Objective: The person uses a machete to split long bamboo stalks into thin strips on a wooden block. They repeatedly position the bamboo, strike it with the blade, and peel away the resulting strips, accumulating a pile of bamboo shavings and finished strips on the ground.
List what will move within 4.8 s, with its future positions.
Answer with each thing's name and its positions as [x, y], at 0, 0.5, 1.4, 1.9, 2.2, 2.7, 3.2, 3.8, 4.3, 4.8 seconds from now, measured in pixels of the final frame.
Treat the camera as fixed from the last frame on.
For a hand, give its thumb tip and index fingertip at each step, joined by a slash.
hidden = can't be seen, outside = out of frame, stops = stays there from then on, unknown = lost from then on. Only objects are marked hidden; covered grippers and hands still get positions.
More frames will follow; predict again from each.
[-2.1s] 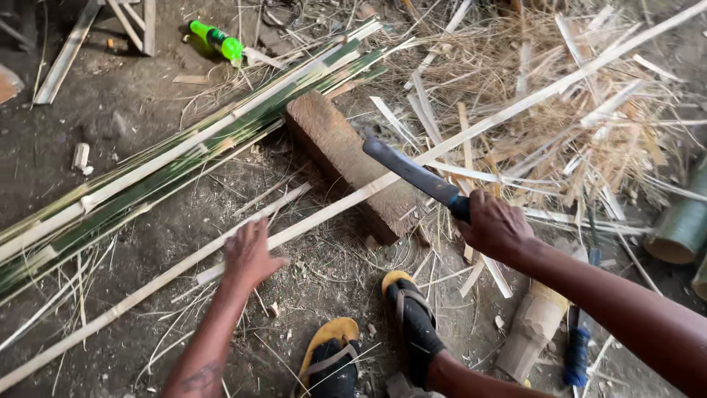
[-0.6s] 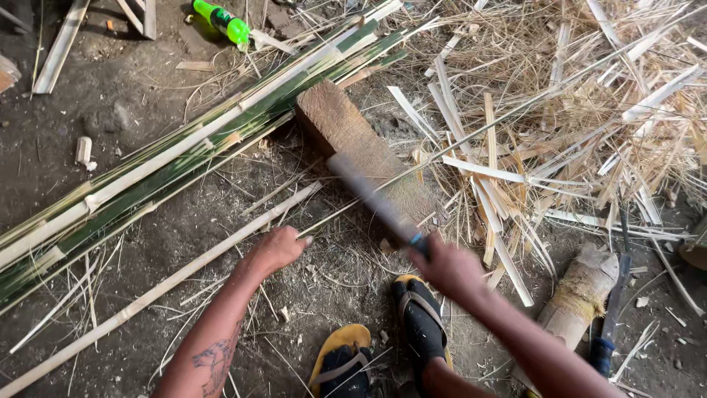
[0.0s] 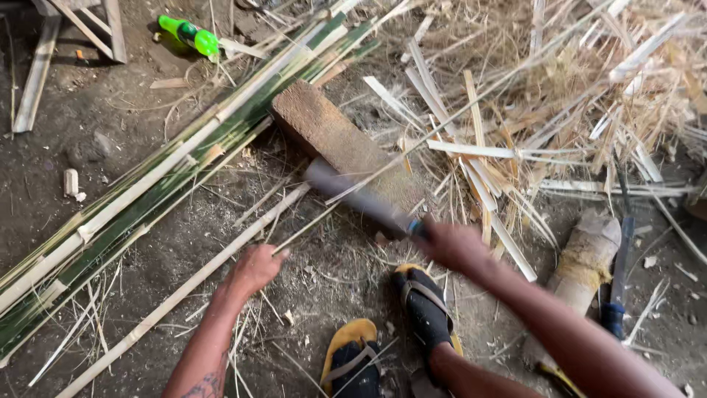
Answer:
machete with blue-banded dark handle: [370, 203] [359, 215] [333, 249] [345, 233] [388, 186] [428, 154] [442, 158] [476, 132] [447, 153] [506, 125]
long thin pale bamboo strip: [444, 126] [446, 129] [443, 135] [432, 139] [429, 141] [426, 142] [397, 170] [376, 179] [385, 178] [383, 177]
left hand: [284, 256]/[278, 272] [276, 254]/[267, 254] [284, 259]/[281, 269] [265, 260]/[263, 274] [258, 270]/[254, 281] [296, 254]/[276, 242] [283, 266]/[277, 279] [260, 273]/[255, 288] [276, 253]/[271, 268] [273, 253]/[265, 259]
right hand: [412, 243]/[428, 234] [387, 261]/[406, 257] [379, 278]/[398, 268] [393, 268]/[413, 256] [434, 236]/[438, 229] [467, 205]/[471, 193] [474, 192]/[482, 185] [507, 182]/[509, 178] [473, 214]/[477, 205] [527, 180]/[535, 175]

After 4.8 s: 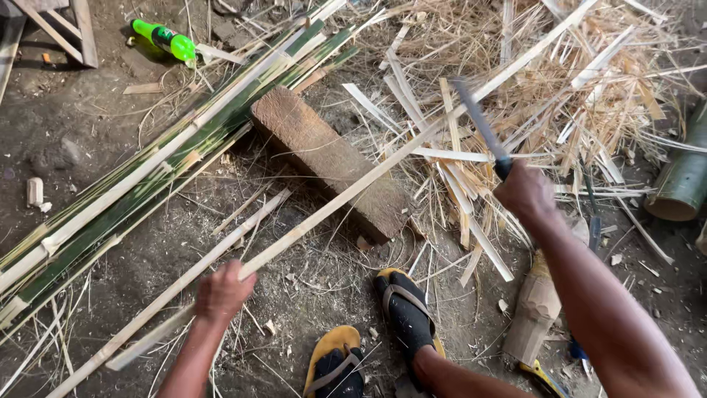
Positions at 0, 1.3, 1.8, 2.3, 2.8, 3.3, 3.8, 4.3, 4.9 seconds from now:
machete with blue-banded dark handle: [484, 129] [451, 129] [338, 233] [323, 249] [402, 163] [426, 143] [365, 196] [446, 121] [415, 159]
long thin pale bamboo strip: [365, 181] [351, 184] [373, 177] [360, 186] [353, 183] [338, 190] [349, 192] [342, 185] [342, 191]
left hand: [253, 261]/[245, 268] [259, 282]/[248, 303] [296, 252]/[284, 269] [255, 278]/[244, 294] [313, 236]/[301, 214] [245, 270]/[237, 281] [302, 229]/[298, 238] [256, 254]/[248, 269] [279, 254]/[263, 271]
right hand: [505, 182]/[512, 177] [477, 180]/[481, 177] [400, 266]/[394, 255] [397, 262]/[387, 253] [437, 220]/[441, 208] [460, 189]/[468, 185] [417, 240]/[418, 232] [483, 178]/[486, 173] [452, 201]/[455, 196]

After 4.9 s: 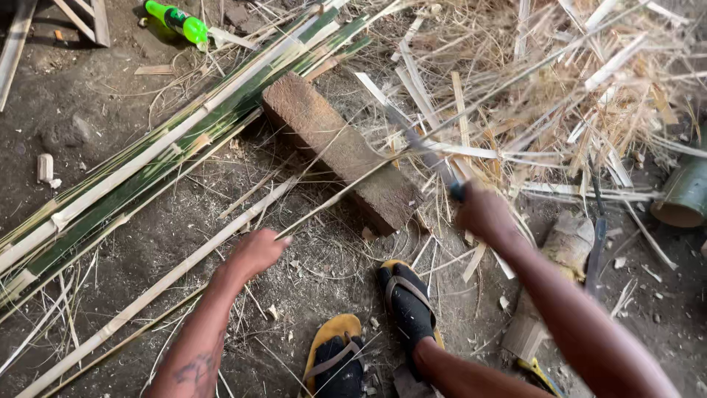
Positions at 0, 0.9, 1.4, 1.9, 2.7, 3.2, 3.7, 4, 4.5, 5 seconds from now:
machete with blue-banded dark handle: [429, 156] [487, 127] [403, 187] [374, 200] [481, 130] [367, 200] [365, 217] [367, 208] [438, 152] [440, 165]
long thin pale bamboo strip: [353, 185] [349, 194] [361, 201] [350, 204] [337, 208] [340, 204] [338, 217] [338, 210] [346, 198] [340, 214]
left hand: [288, 243]/[271, 258] [254, 266]/[245, 284] [320, 231]/[314, 239] [319, 232]/[316, 240] [258, 259]/[244, 283] [307, 226]/[303, 242] [309, 232]/[303, 245] [295, 240]/[289, 256] [306, 221]/[294, 237] [291, 245]/[281, 262]
right hand: [463, 200]/[466, 196] [513, 183]/[517, 171] [441, 246]/[444, 237] [423, 256]/[423, 250] [501, 187]/[507, 178] [426, 259]/[424, 250] [439, 254]/[433, 242] [432, 248]/[431, 241] [470, 211]/[477, 198] [472, 216]/[474, 202]

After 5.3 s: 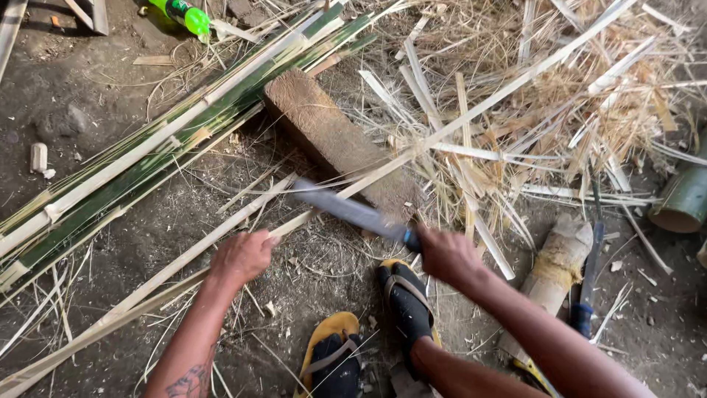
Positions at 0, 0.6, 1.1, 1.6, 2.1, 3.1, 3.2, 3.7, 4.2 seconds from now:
machete with blue-banded dark handle: [357, 214] [411, 175] [393, 190] [406, 172] [375, 186] [365, 202] [357, 214] [372, 200] [369, 207]
long thin pale bamboo strip: [337, 197] [359, 191] [343, 203] [339, 200] [333, 198] [370, 176] [376, 172] [372, 184] [364, 184]
left hand: [273, 241]/[262, 256] [360, 195]/[359, 209] [277, 240]/[267, 260] [297, 226]/[291, 241] [296, 223]/[291, 234] [311, 213]/[301, 222] [314, 213]/[307, 221] [317, 224]/[310, 233] [288, 231]/[284, 240]
right hand: [432, 240]/[427, 237] [448, 237]/[449, 227] [443, 230]/[442, 225] [446, 230]/[450, 223] [438, 232]/[439, 229] [429, 243]/[428, 232] [426, 248]/[421, 229] [423, 250]/[423, 242] [455, 235]/[449, 229]

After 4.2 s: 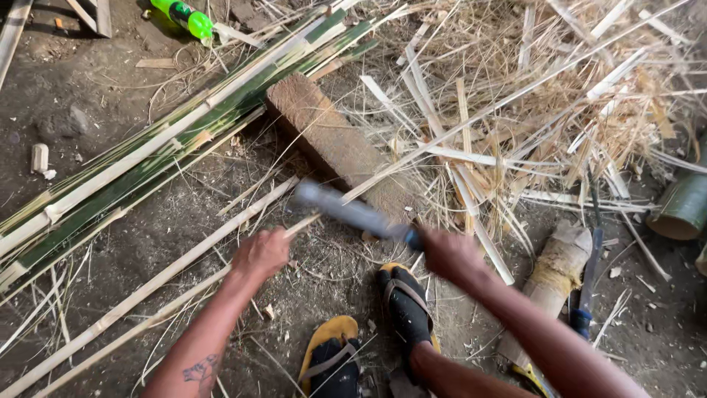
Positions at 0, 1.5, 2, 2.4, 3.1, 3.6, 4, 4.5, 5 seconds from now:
machete with blue-banded dark handle: [359, 216] [468, 152] [409, 172] [403, 184] [344, 218] [390, 180] [414, 174] [444, 162] [414, 157]
long thin pale bamboo strip: [353, 193] [332, 204] [324, 200] [333, 200] [324, 197] [321, 193] [315, 210] [327, 204] [319, 198]
left hand: [279, 242]/[274, 251] [247, 255]/[232, 272] [219, 263]/[212, 274] [304, 218]/[302, 212] [276, 231]/[262, 251] [238, 251]/[222, 271] [297, 220]/[292, 218] [245, 252]/[242, 264] [286, 230]/[280, 241]
right hand: [444, 242]/[438, 236] [487, 207]/[498, 195] [445, 227]/[447, 215] [435, 250]/[438, 237] [411, 253]/[408, 249] [438, 231]/[443, 230] [437, 246]/[441, 228] [492, 205]/[495, 195] [448, 219]/[461, 208]

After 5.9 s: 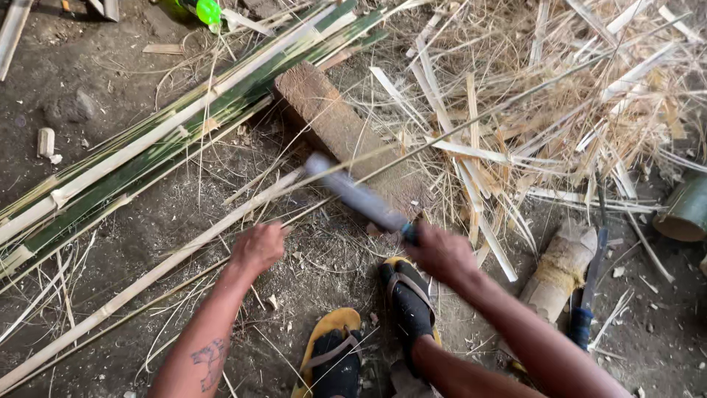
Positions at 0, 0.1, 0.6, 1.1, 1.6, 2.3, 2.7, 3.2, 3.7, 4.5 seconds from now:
machete with blue-banded dark handle: [365, 200] [438, 155] [484, 141] [348, 232] [403, 180] [430, 161] [366, 203] [388, 190] [423, 160] [412, 169]
long thin pale bamboo strip: [331, 198] [331, 201] [329, 203] [350, 206] [339, 209] [339, 205] [339, 211] [337, 212] [317, 203] [317, 197]
left hand: [280, 231]/[274, 245] [264, 243]/[258, 254] [240, 259]/[235, 267] [317, 227]/[304, 239] [294, 239]/[293, 246] [291, 236]/[287, 245] [306, 229]/[302, 237] [307, 234]/[305, 244] [239, 254]/[237, 258] [333, 192]/[325, 197]
right hand: [405, 241]/[423, 243] [450, 203]/[468, 208] [492, 189]/[498, 194] [395, 263]/[412, 248] [431, 231]/[448, 229] [452, 215]/[467, 216] [402, 255]/[418, 246] [415, 243]/[432, 237] [436, 216]/[455, 214] [429, 221]/[445, 221]

